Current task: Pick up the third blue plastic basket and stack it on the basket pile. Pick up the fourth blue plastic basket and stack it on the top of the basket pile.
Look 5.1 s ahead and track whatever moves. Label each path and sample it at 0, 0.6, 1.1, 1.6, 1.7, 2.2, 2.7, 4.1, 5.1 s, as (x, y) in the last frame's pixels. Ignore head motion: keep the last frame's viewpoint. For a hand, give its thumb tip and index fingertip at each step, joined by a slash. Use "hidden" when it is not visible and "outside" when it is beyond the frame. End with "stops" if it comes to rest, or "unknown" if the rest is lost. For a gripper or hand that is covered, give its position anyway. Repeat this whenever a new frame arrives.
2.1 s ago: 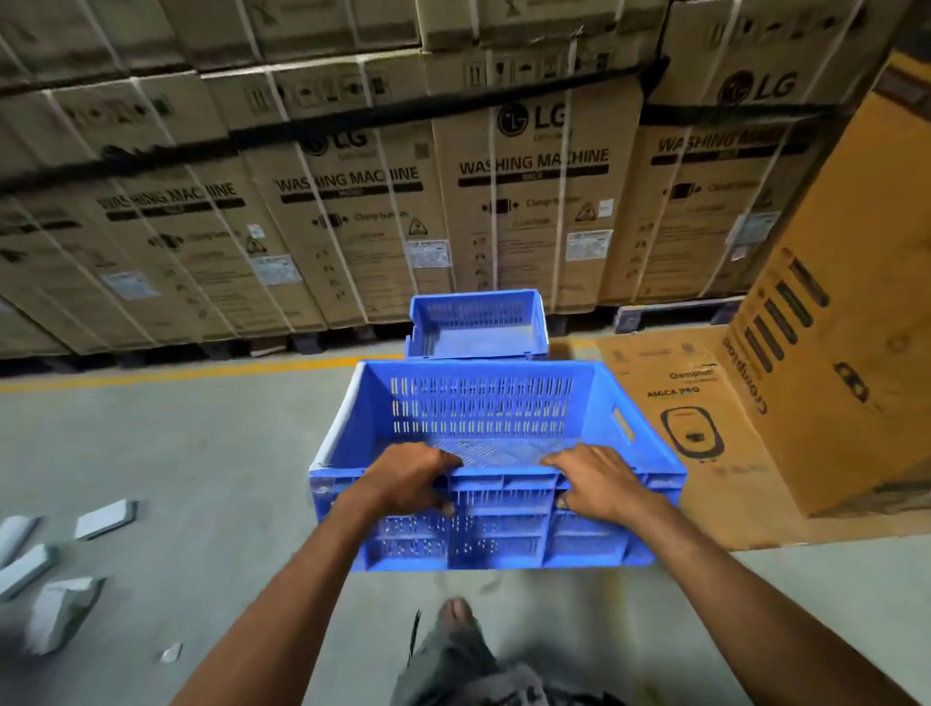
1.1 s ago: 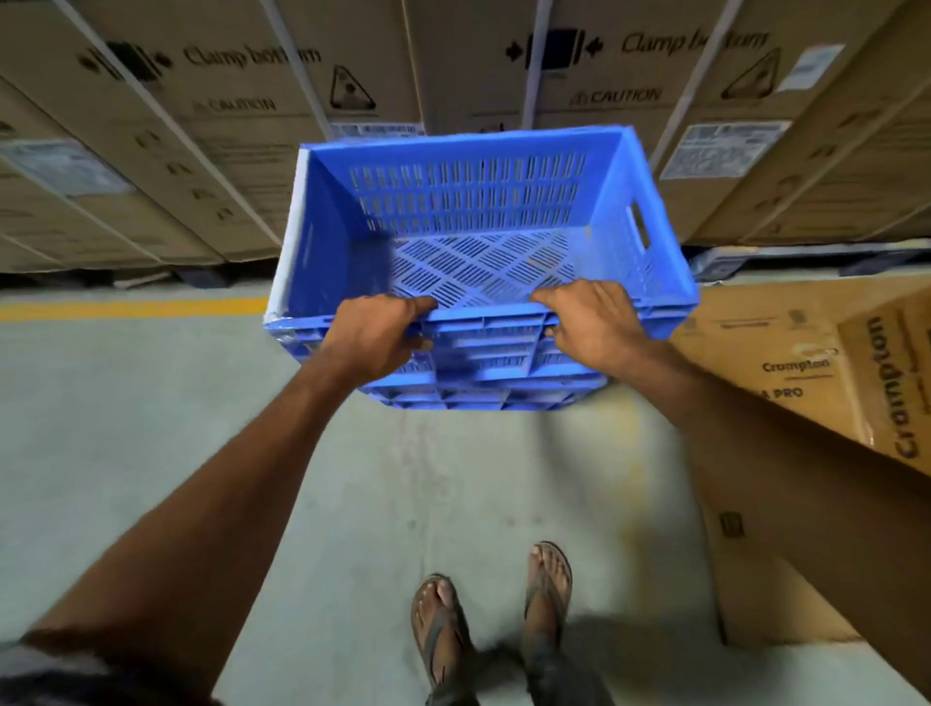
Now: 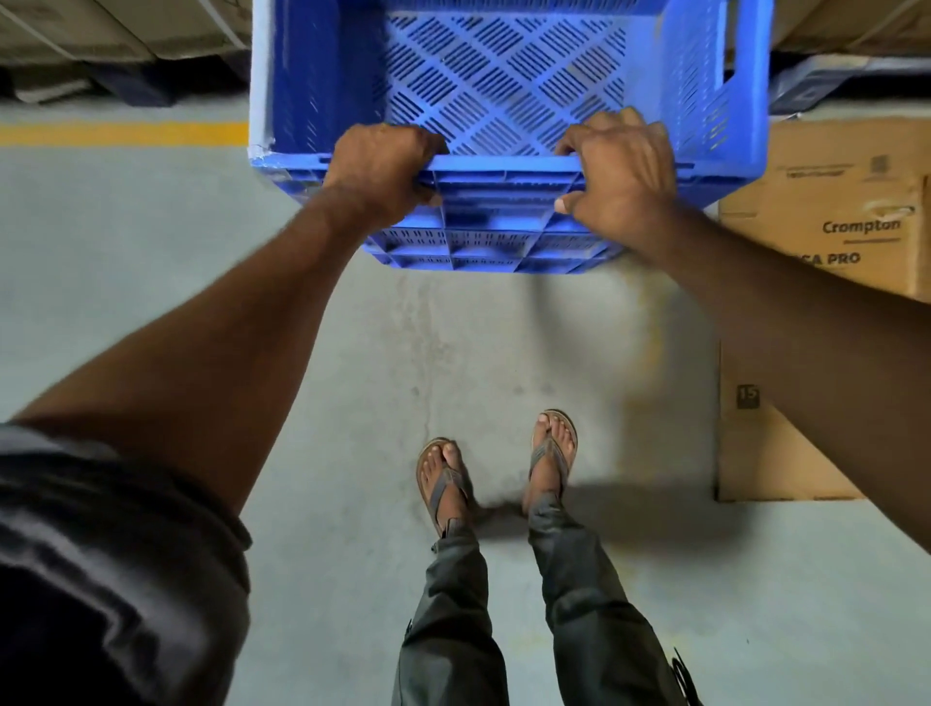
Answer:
blue plastic basket with white edge: (506, 95) (506, 100) (508, 94) (501, 74) stops
left hand: (439, 199)/(434, 156) (449, 183)/(423, 162) (446, 201)/(435, 146) (426, 228)/(413, 154) (430, 246)/(415, 156) outside unknown
right hand: (559, 204)/(568, 154) (568, 184)/(594, 163) (568, 198)/(592, 161) (633, 232)/(629, 202) (646, 272)/(636, 248) unknown

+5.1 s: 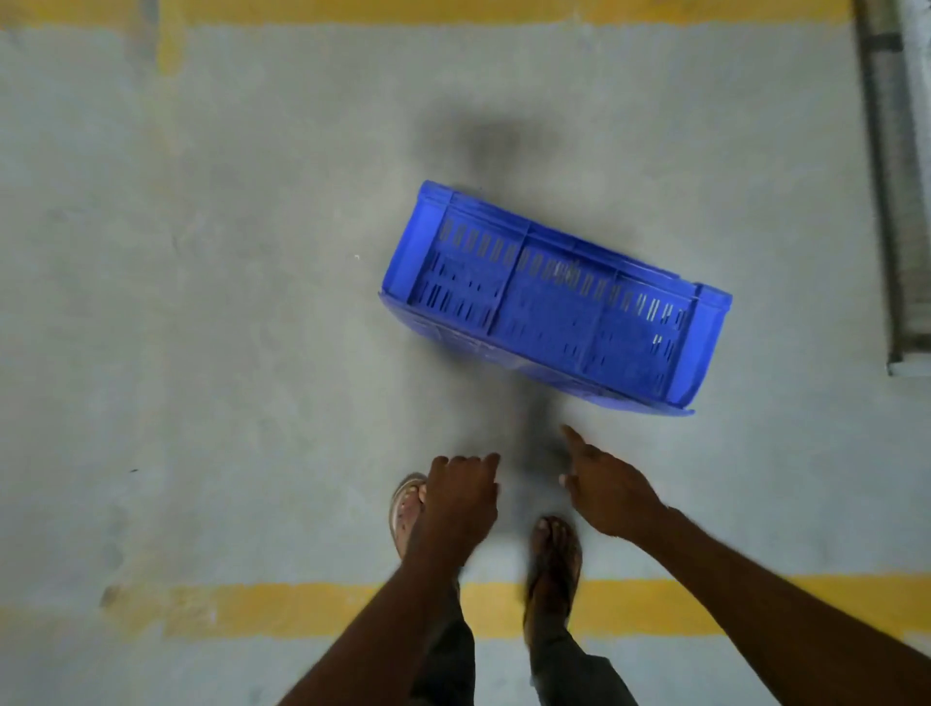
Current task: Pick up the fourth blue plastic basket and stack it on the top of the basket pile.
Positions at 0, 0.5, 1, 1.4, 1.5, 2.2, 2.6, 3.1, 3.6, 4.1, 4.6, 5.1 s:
blue slotted plastic basket: (553, 303) (550, 299) (515, 444) (501, 534) (461, 570) hidden hidden hidden hidden hidden hidden hidden
left hand: (497, 487)/(495, 453) (529, 355)/(513, 324) (415, 447)/(395, 418) (177, 678)/(123, 659) outside unknown
right hand: (570, 476)/(563, 427) (551, 305)/(581, 237) (530, 505)/(523, 479) outside outside unknown

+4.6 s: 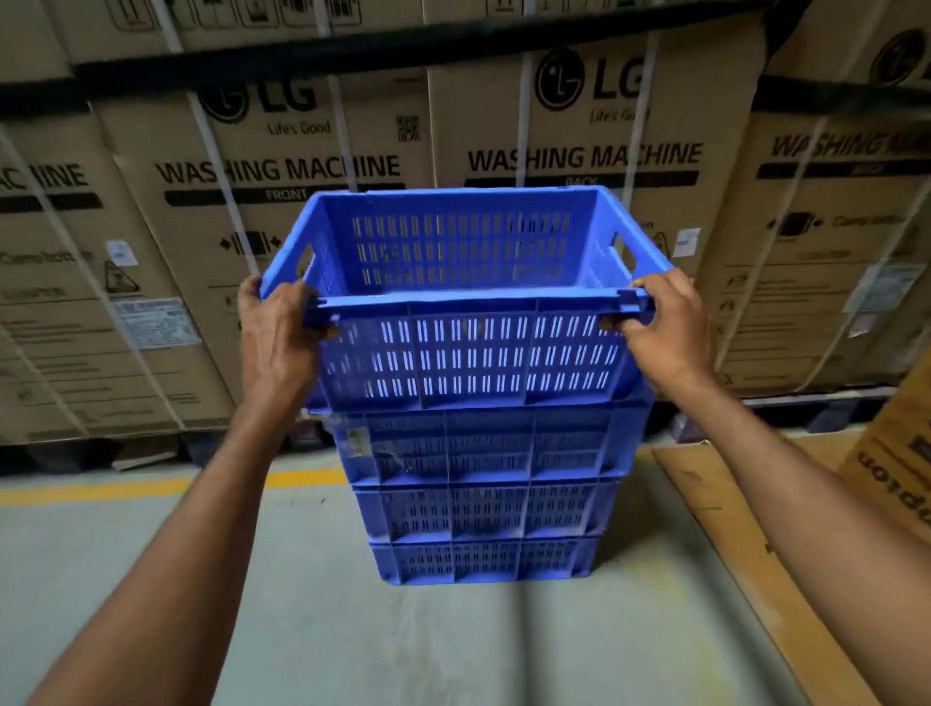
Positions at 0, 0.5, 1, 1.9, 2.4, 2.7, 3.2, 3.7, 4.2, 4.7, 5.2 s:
blue slotted plastic basket: (471, 303) (492, 297) (490, 325) (491, 330) (493, 329) (493, 330) (495, 334) (491, 341) stops
left hand: (323, 330)/(312, 311) (353, 302)/(338, 276) (362, 311)/(348, 285) (418, 314)/(402, 281) (420, 315)/(405, 279) (415, 312)/(402, 277) (417, 331)/(408, 294) (526, 402)/(524, 398) (515, 402)/(514, 401) (435, 420)/(427, 402) (441, 417)/(428, 397)
right hand: (620, 323)/(629, 300) (639, 294)/(652, 272) (613, 304)/(634, 278) (570, 324)/(579, 281) (573, 325)/(581, 281) (569, 324)/(579, 277) (590, 347)/(606, 301) (640, 402)/(634, 392) (630, 396)/(637, 391) (565, 409)/(562, 394) (527, 417)/(548, 391)

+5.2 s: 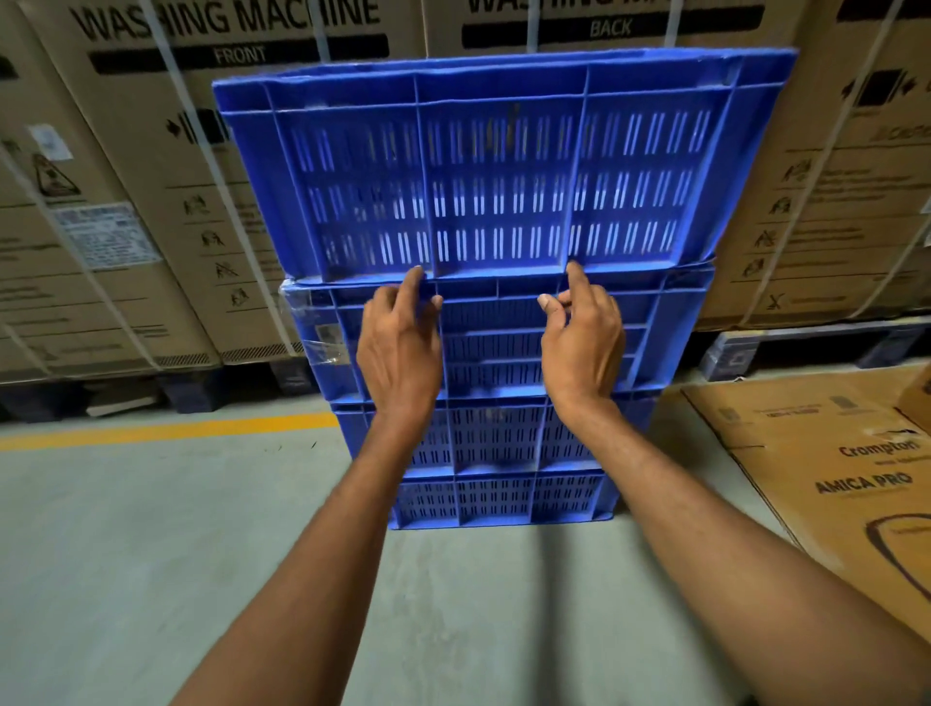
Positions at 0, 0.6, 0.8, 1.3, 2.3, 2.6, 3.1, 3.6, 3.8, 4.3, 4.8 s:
left hand: (431, 299)/(414, 274) (434, 265)/(426, 275) (424, 267)/(420, 280) (428, 271)/(426, 281) (386, 287)/(388, 276) (355, 286)/(356, 285) (303, 282)/(304, 283) (282, 260)/(283, 275) (274, 261)/(277, 274) (277, 264)/(277, 273) (331, 393)/(313, 365)
right hand: (546, 300)/(573, 264) (558, 282)/(570, 258) (555, 283)/(564, 259) (560, 282)/(572, 260) (513, 303)/(517, 274) (468, 277)/(465, 273) (440, 293)/(426, 283) (368, 295)/(337, 273) (381, 293)/(338, 276) (371, 286)/(343, 278) (450, 400)/(445, 373)

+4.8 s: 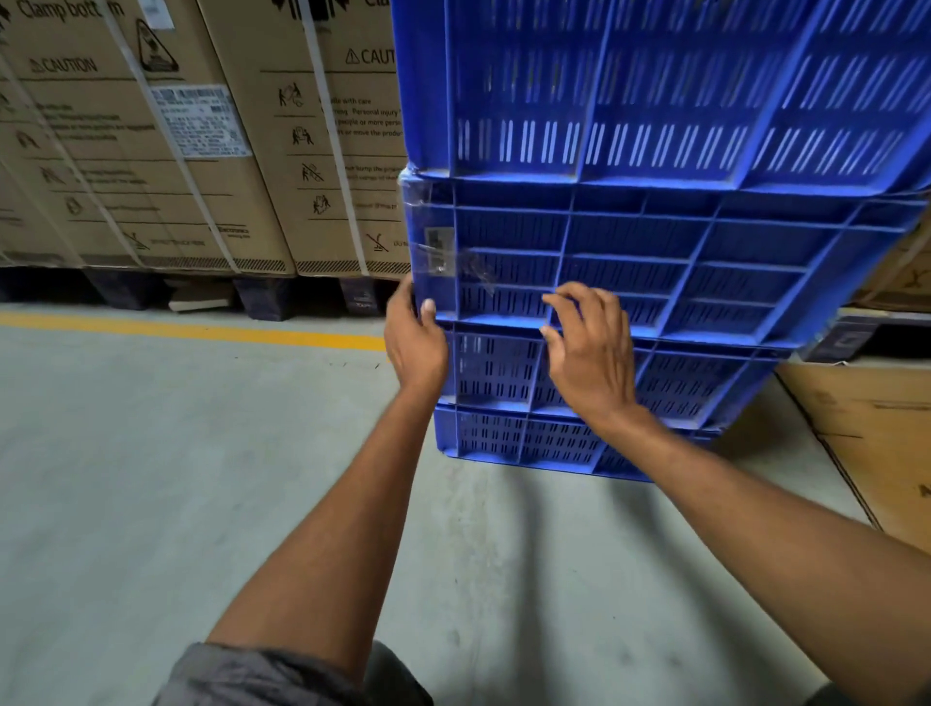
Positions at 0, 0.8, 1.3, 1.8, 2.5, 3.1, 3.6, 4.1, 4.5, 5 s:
left hand: (428, 305)/(412, 273) (429, 307)/(419, 309) (592, 344)/(600, 323) (581, 335)/(594, 322) (571, 416)/(571, 405) (550, 422)/(563, 403) (582, 410)/(576, 438) (584, 412)/(585, 422) stops
right hand: (556, 329)/(556, 298) (592, 332)/(581, 322) (719, 346)/(713, 331) (726, 329)/(724, 345) (661, 429)/(650, 409) (650, 419)/(646, 419) (680, 417)/(668, 442) (664, 421)/(656, 428) (674, 421)/(667, 430) (672, 427)/(668, 433)

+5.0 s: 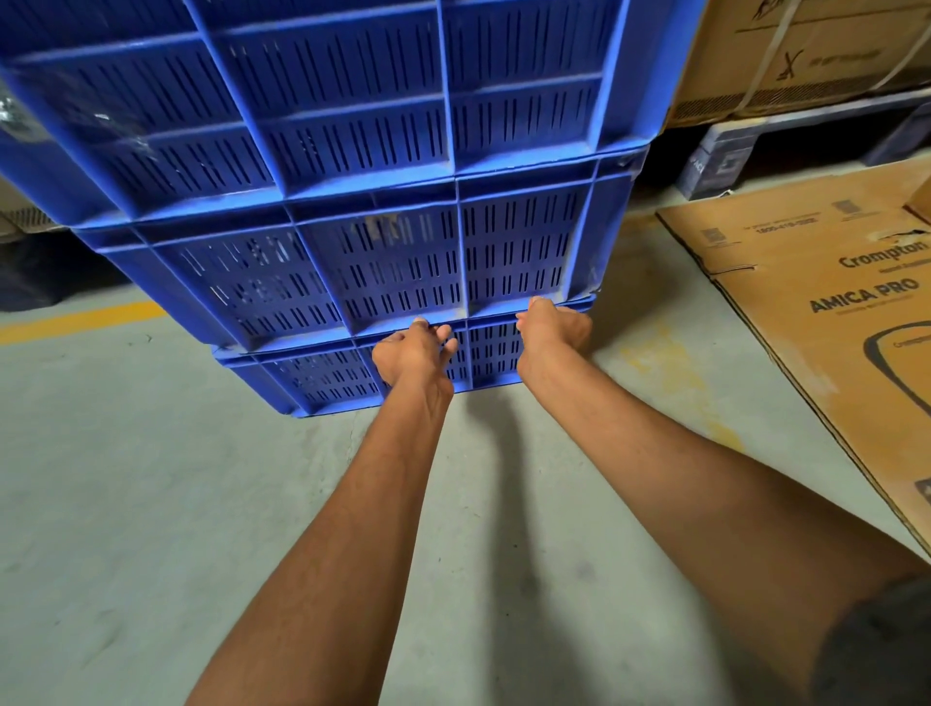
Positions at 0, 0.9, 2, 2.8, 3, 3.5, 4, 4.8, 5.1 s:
left hand: (423, 328)/(429, 331) (551, 311)/(547, 317) (222, 364)/(214, 338) (234, 358)/(213, 342) (157, 310)/(114, 287) (215, 223)/(209, 210) outside unknown
right hand: (537, 309)/(531, 317) (590, 306)/(590, 296) (342, 363)/(297, 333) (321, 348)/(299, 337) (287, 283)/(252, 255) (328, 182)/(284, 116) outside unknown

